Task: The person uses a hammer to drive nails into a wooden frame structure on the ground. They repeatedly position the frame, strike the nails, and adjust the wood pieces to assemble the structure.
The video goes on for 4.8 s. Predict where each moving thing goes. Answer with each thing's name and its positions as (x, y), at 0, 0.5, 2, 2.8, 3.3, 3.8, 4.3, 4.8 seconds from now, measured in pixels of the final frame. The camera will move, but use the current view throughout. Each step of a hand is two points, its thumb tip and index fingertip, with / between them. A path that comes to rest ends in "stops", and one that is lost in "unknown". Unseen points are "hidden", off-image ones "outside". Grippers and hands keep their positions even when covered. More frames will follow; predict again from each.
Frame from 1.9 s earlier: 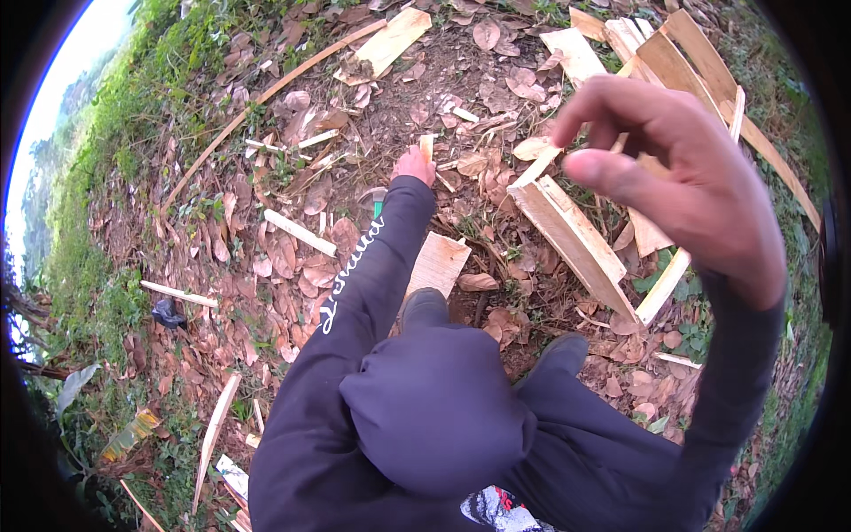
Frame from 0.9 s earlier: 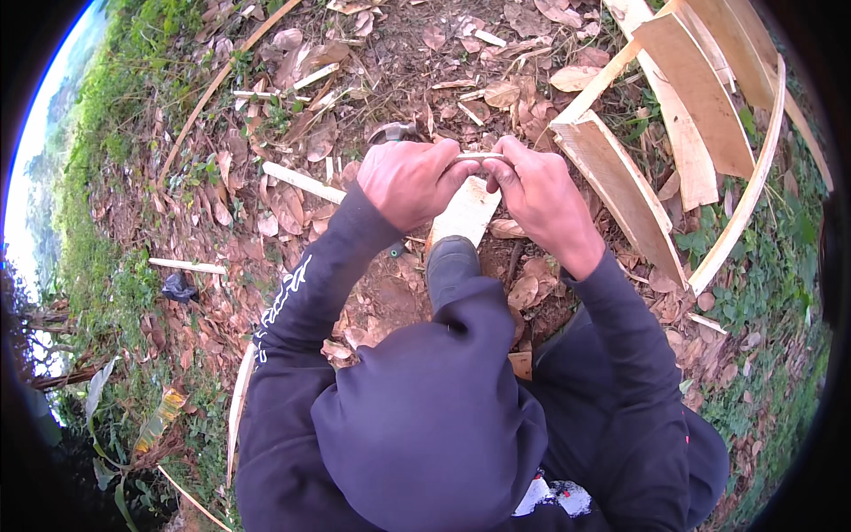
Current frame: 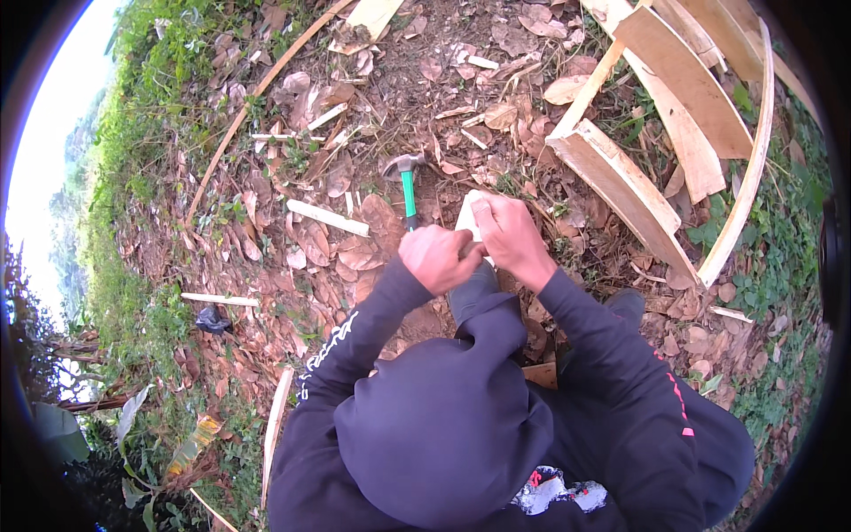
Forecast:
small flat wood block: (475, 242) (493, 229) (471, 220) (475, 217) (481, 211) (463, 202) (465, 193) (497, 175)
left hand: (474, 247)/(456, 251) (503, 243)/(488, 250) (462, 234)/(449, 239) (463, 233)/(461, 247) (472, 223)/(465, 212) (471, 214)/(451, 217) (464, 205)/(446, 212) (498, 194)/(488, 200)
right hand: (478, 197)/(481, 211) (492, 183)/(505, 223) (483, 223)/(488, 214) (484, 205)/(475, 213) (486, 201)/(488, 193) (477, 191)/(481, 197) (479, 195)/(478, 185) (508, 175)/(497, 188)

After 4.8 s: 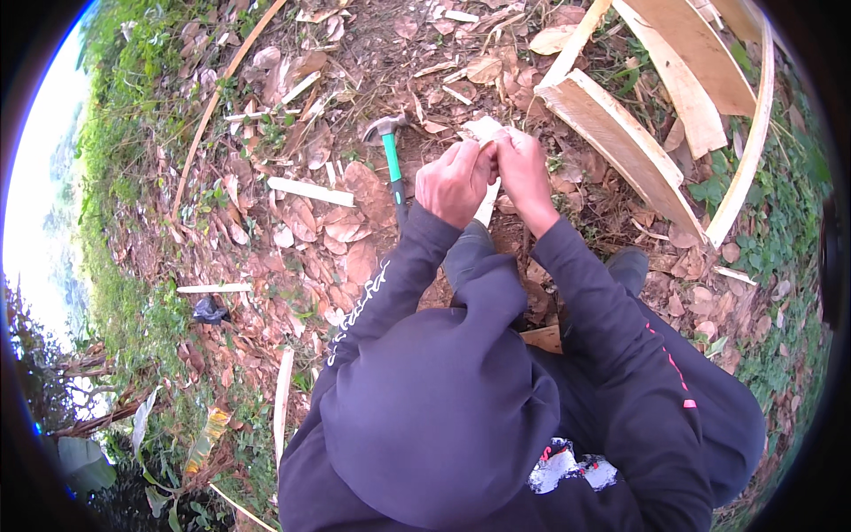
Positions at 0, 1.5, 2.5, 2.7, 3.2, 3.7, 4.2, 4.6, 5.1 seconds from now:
small flat wood block: (484, 132) (666, 208) (665, 233) (655, 238) (669, 218) (664, 210) (725, 223) (738, 228) (755, 237)
wide wooden board: (618, 154) (618, 154) (618, 154) (618, 154) (624, 187) (620, 183) (659, 180) (683, 188) (697, 170)
left hand: (485, 151)/(475, 159) (655, 218)/(669, 195) (654, 233)/(661, 223) (642, 242)/(651, 226) (633, 229)/(646, 212) (627, 218)/(632, 212) (663, 208)/(664, 199) (679, 208)/(681, 198) (699, 178)/(699, 171)
right hand: (496, 131)/(485, 146) (691, 245)/(699, 226) (676, 240)/(678, 219) (673, 229)/(669, 213) (670, 232)/(671, 209) (668, 211)/(670, 210) (732, 220)/(724, 218) (745, 225)/(740, 224) (764, 233)/(757, 228)

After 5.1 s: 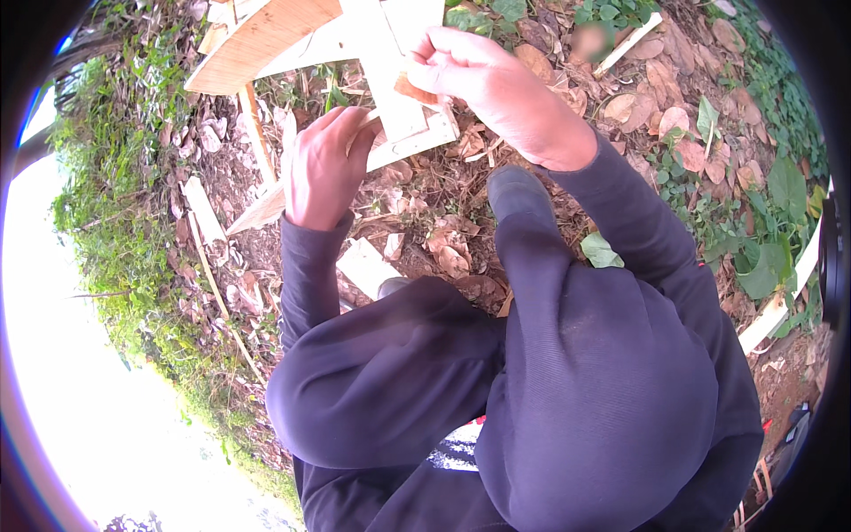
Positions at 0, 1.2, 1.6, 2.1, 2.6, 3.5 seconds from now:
small flat wood block: (418, 88) (411, 101) (354, 121) (432, 147) (446, 154) hidden
wide wooden board: (326, 162) (347, 182) (347, 182) (347, 182) (347, 182) (335, 167)
left hand: (371, 125)/(368, 120) (417, 118)/(414, 104) (340, 122)/(349, 125) (420, 156)/(428, 132) (449, 174)/(443, 148) (391, 140)/(374, 113)
right hand: (411, 73)/(413, 77) (410, 93)/(412, 102) (426, 70)/(412, 86) (435, 56)/(420, 78) (428, 74)/(417, 93) (395, 65)/(385, 81)

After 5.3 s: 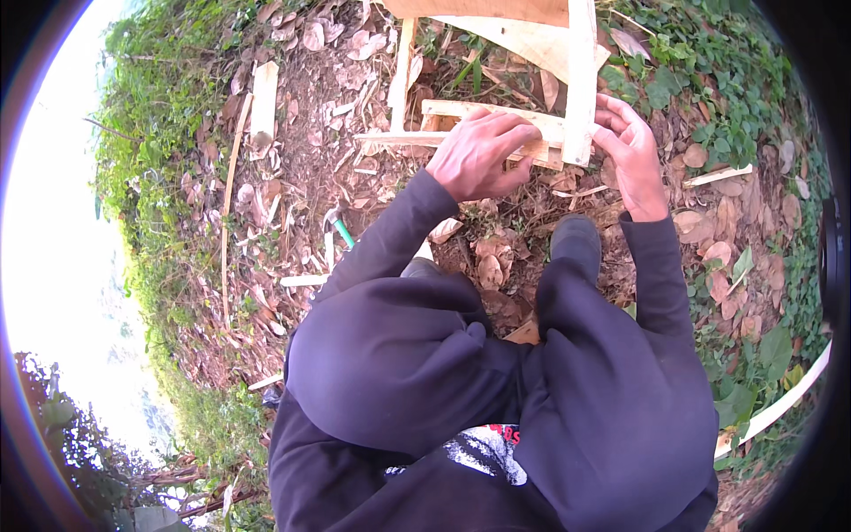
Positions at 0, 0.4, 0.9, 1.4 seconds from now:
small flat wood block: hidden (369, 175) (424, 153) (430, 136)
left hand: (528, 157)/(538, 135) (377, 185)/(375, 162) (437, 152)/(429, 135) (422, 121)/(431, 118)
right hand: (591, 128)/(590, 97) (600, 124)/(605, 84) (555, 102)/(551, 61) (470, 129)/(474, 113)

